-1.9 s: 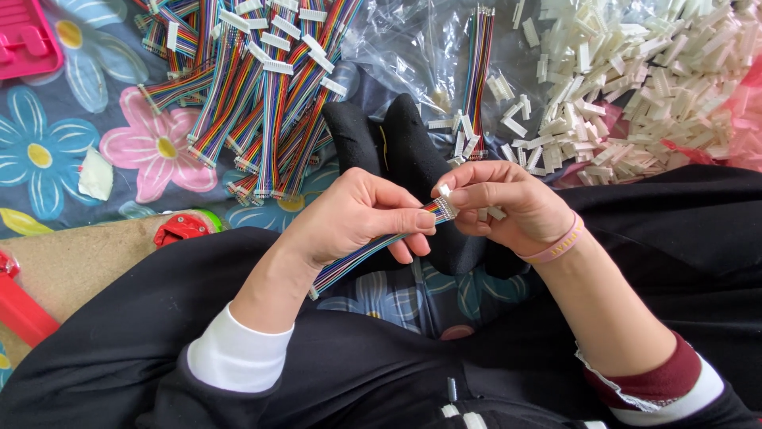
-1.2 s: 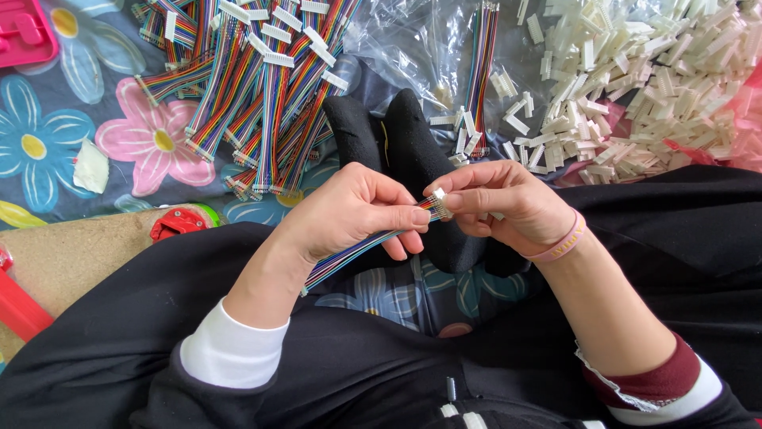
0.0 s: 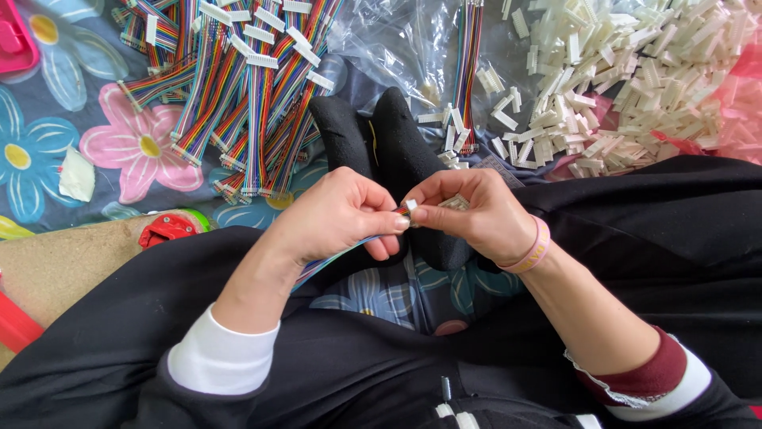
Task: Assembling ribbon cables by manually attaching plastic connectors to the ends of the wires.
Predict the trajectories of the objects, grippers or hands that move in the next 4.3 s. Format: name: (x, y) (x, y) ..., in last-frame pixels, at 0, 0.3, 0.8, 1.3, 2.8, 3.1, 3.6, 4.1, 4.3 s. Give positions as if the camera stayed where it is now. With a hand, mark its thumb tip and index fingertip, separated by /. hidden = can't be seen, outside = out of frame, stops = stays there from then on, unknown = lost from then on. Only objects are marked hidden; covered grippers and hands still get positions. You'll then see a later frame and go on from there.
rainbow ribbon cable: (348, 249) (332, 254) (400, 209) (398, 199) (416, 180) (418, 181) (411, 181) stops
white plastic connector: (411, 206) (411, 200) (411, 203) (413, 194) (433, 174) stops
handful of white connectors: (455, 204) (454, 201) (453, 206) (454, 196) (475, 206) stops
left hand: (403, 227)/(405, 237) (406, 224)/(415, 233) (393, 220)/(404, 233) (400, 205)/(393, 223) (409, 186)/(405, 194) (418, 192)/(409, 201) (410, 189)/(400, 201) (404, 191)/(396, 201) (408, 198)/(398, 206)
right hand: (404, 213)/(406, 201) (406, 203)/(407, 191) (404, 204)/(408, 197) (413, 195)/(414, 188) (434, 170)/(425, 160) stops

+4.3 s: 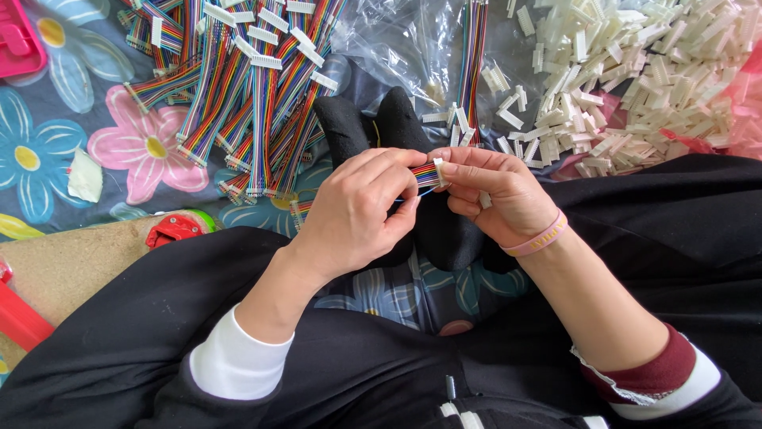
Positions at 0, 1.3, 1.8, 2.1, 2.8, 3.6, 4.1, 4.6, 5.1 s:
rainbow ribbon cable: (469, 67) (469, 67) (469, 67) (469, 67) (469, 67) (423, 130) (384, 120) (380, 116) (375, 127)
handful of white connectors: (485, 199) (480, 205) hidden hidden hidden hidden (456, 214) (457, 194) hidden
left hand: (417, 192)/(407, 200) (420, 189)/(409, 199) (302, 129)/(292, 78) (361, 153)/(359, 120) (409, 181)/(409, 172) (416, 156)/(450, 148) (414, 168)/(406, 183) (424, 166)/(437, 158) (410, 146)/(424, 140)
right hand: (443, 169)/(435, 159) (437, 174)/(430, 163) (499, 124)/(496, 128) (461, 144)/(477, 142) (463, 145)/(480, 137) (439, 193)/(435, 195) (429, 187)/(423, 214) (416, 189)/(418, 203) (415, 198)/(416, 207)

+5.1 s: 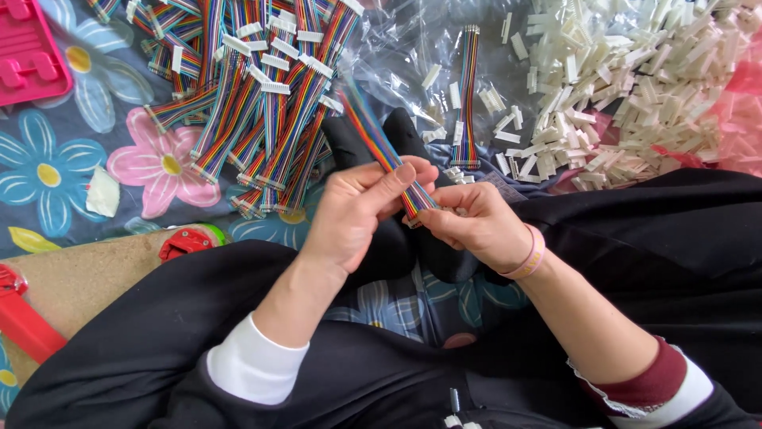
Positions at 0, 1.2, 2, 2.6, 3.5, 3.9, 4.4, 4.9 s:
rainbow ribbon cable: (381, 149) (393, 218) (406, 250) (406, 246) (410, 258) (412, 261) (391, 261) (386, 222)
left hand: (413, 167)/(427, 161) (404, 166)/(410, 160) (439, 212)/(440, 214) (434, 205)/(436, 215) (446, 220)/(445, 217) (447, 222)/(448, 221) (443, 208)/(444, 210) (416, 180)/(425, 183)
right hand: (419, 215)/(420, 224) (420, 246)/(415, 252) (442, 181)/(433, 183) (438, 181)/(430, 181) (430, 184)/(422, 195) (433, 184)/(428, 192) (435, 176)/(431, 179) (457, 173)/(429, 151)

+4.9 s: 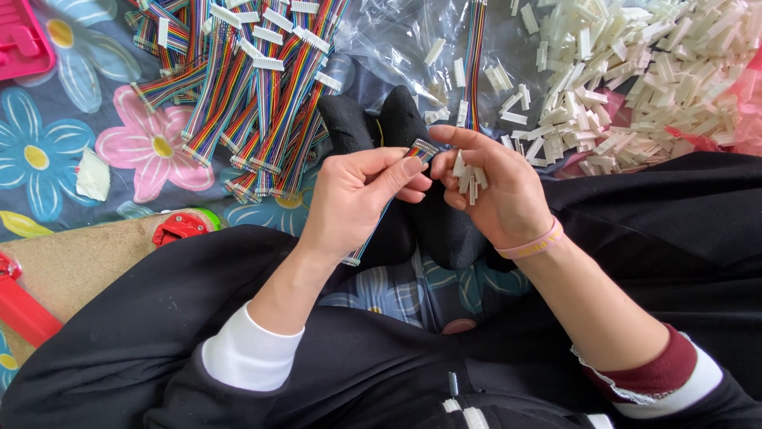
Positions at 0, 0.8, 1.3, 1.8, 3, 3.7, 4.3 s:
rainbow ribbon cable: (386, 205) (382, 227) (378, 227) (368, 238) (362, 242) (358, 244) (409, 203)
white plastic connector: hidden hidden (424, 174) (441, 190) (429, 198) (426, 196) (426, 192)
handful of white connectors: (469, 176) (467, 177) (466, 178) (484, 209) (472, 189) stops
left hand: (419, 161)/(427, 165) (434, 194)/(440, 194) (431, 195)/(439, 191) (424, 222)/(429, 219) (416, 223)/(419, 229) (413, 219)/(419, 227) (403, 213)/(413, 227)
right hand: (462, 154)/(432, 130) (439, 188)/(429, 171) (439, 188)/(432, 165) (450, 196)/(440, 193) (435, 207)/(431, 197) (426, 203)/(425, 196) (427, 200)/(427, 192)

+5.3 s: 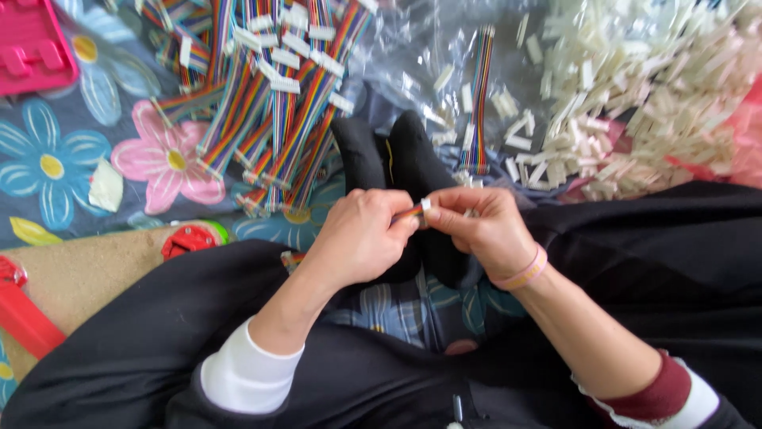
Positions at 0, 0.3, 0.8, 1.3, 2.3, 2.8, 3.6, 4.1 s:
rainbow ribbon cable: (480, 98) (480, 98) (483, 83) (410, 120) (388, 174) (414, 266) (417, 262) (408, 263)
handful of white connectors: (470, 213) (480, 201) (476, 212) (473, 224) hidden hidden hidden hidden
left hand: (411, 214)/(403, 230) (411, 209)/(418, 210) (382, 146)/(386, 128) (430, 183)/(424, 187) (391, 144)/(407, 145) (452, 218)/(458, 214) stops
right hand: (425, 213)/(426, 207) (431, 199)/(431, 195) (496, 126)/(501, 130) (452, 191)/(426, 202) (422, 246)/(423, 252) (449, 174)/(426, 180) (442, 177)/(437, 187) (434, 189)/(431, 188)

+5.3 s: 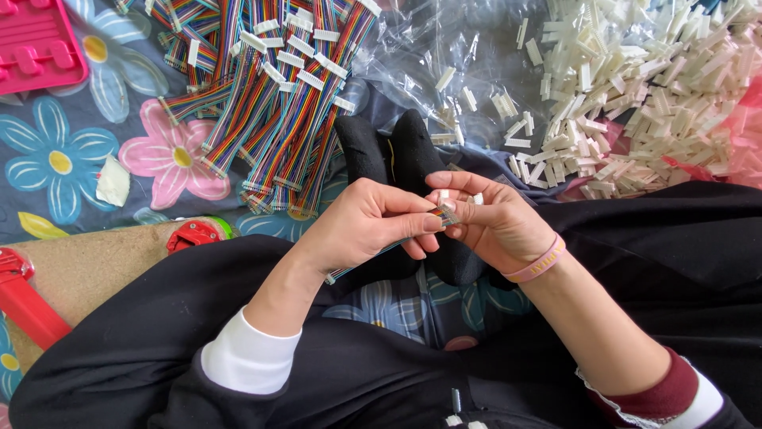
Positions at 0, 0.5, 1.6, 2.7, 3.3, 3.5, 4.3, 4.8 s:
rainbow ribbon cable: (383, 248) (381, 249) (369, 255) (361, 259) (361, 257) (350, 265) (413, 213) (409, 210)
white plastic connector: (444, 197) (436, 207) (437, 216) (431, 223) (427, 217) (425, 216) (430, 207) (430, 202)
handful of white connectors: (476, 200) (478, 202) (476, 213) (474, 217) (472, 215) (469, 219) (471, 210) (469, 210)
left hand: (441, 228)/(449, 220) (440, 230)/(446, 226) (426, 238)/(427, 240) (417, 243)/(419, 249) (416, 240)/(419, 247) (417, 236)/(420, 245) (412, 224)/(411, 240) (414, 214)/(408, 230)
right hand: (444, 206)/(432, 181) (442, 203)/(441, 198) (445, 222)/(435, 215) (433, 231)/(426, 220) (430, 224)/(428, 213) (426, 225)/(426, 216) (431, 211)/(432, 204) (428, 204)/(427, 197)

